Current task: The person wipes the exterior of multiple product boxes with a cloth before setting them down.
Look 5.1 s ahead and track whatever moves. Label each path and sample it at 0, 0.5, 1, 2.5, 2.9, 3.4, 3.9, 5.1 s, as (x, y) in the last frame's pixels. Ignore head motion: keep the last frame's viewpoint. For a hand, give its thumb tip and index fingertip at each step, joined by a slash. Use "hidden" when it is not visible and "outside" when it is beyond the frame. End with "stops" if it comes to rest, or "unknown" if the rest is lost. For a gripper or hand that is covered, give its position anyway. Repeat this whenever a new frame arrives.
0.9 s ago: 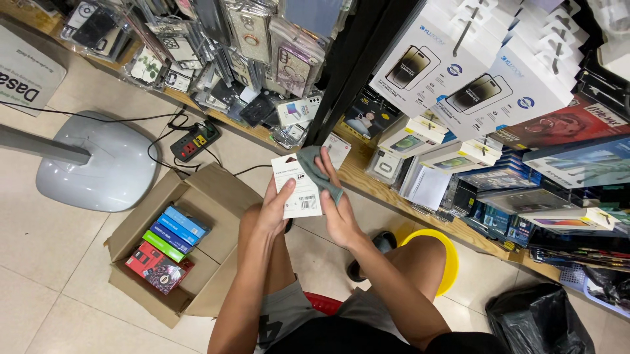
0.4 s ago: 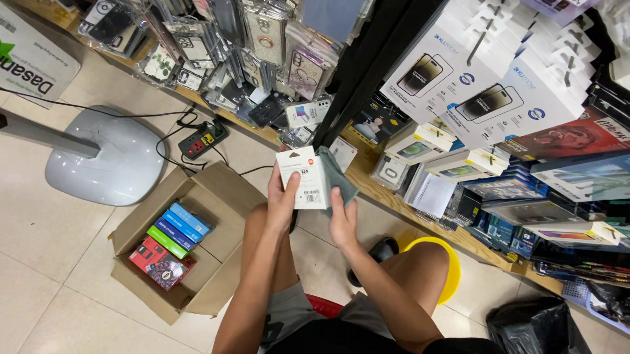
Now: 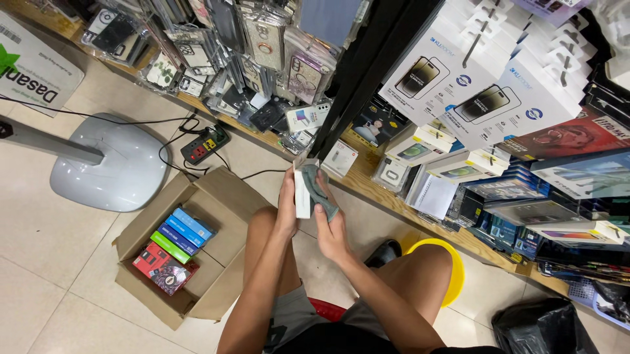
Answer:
white 67W charger box: (303, 189) (309, 201) (312, 196) (315, 180) (282, 173) (299, 175) (314, 180) (342, 159)
grey-green cloth: (319, 192) (319, 187) (318, 189) (357, 206) (464, 241) (459, 281) hidden (421, 243)
left hand: (293, 175)/(303, 159) (300, 190)/(309, 176) (293, 198)/(309, 178) (336, 203)/(318, 162) (253, 169)/(270, 152) (267, 167)/(289, 155) (286, 160)/(306, 158) (327, 152)/(322, 149)
right hand: (319, 201)/(318, 177) (338, 196)/(323, 175) (328, 213)/(310, 187) (365, 186)/(359, 202) (481, 240)/(478, 246) (462, 279)/(460, 286) (406, 191)/(401, 191) (350, 159)/(361, 172)

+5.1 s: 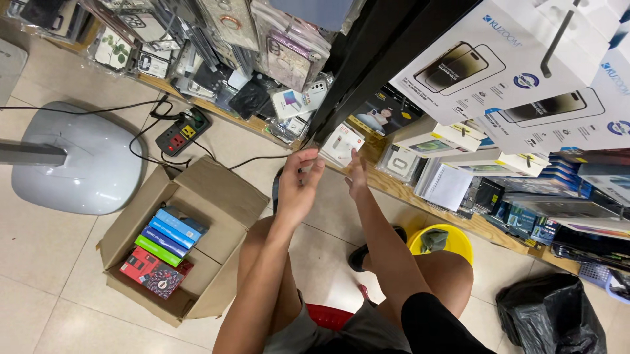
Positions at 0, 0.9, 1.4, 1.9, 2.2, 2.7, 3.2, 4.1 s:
white 67W charger box: (342, 146) (343, 145) (343, 145) (340, 179) (325, 189) (311, 178) (288, 175) hidden
stack of white charger boxes: hidden hidden hidden (344, 165) (319, 159) (309, 138) (320, 157) (338, 167)
white charger box: hidden hidden hidden hidden hidden hidden (398, 152) (340, 203)
left hand: (323, 160)/(317, 152) (328, 164)/(322, 155) (330, 164)/(323, 155) (328, 163)/(319, 153) (338, 177)/(286, 146) (313, 174)/(277, 134) (266, 154)/(272, 142) (292, 162)/(316, 145)
right hand: (351, 147)/(364, 158) (346, 142)/(344, 146) (346, 142)/(342, 147) (351, 181)/(339, 174) (338, 193)/(322, 178) (354, 175)/(335, 150) (405, 163)/(448, 146) (351, 202)/(365, 163)

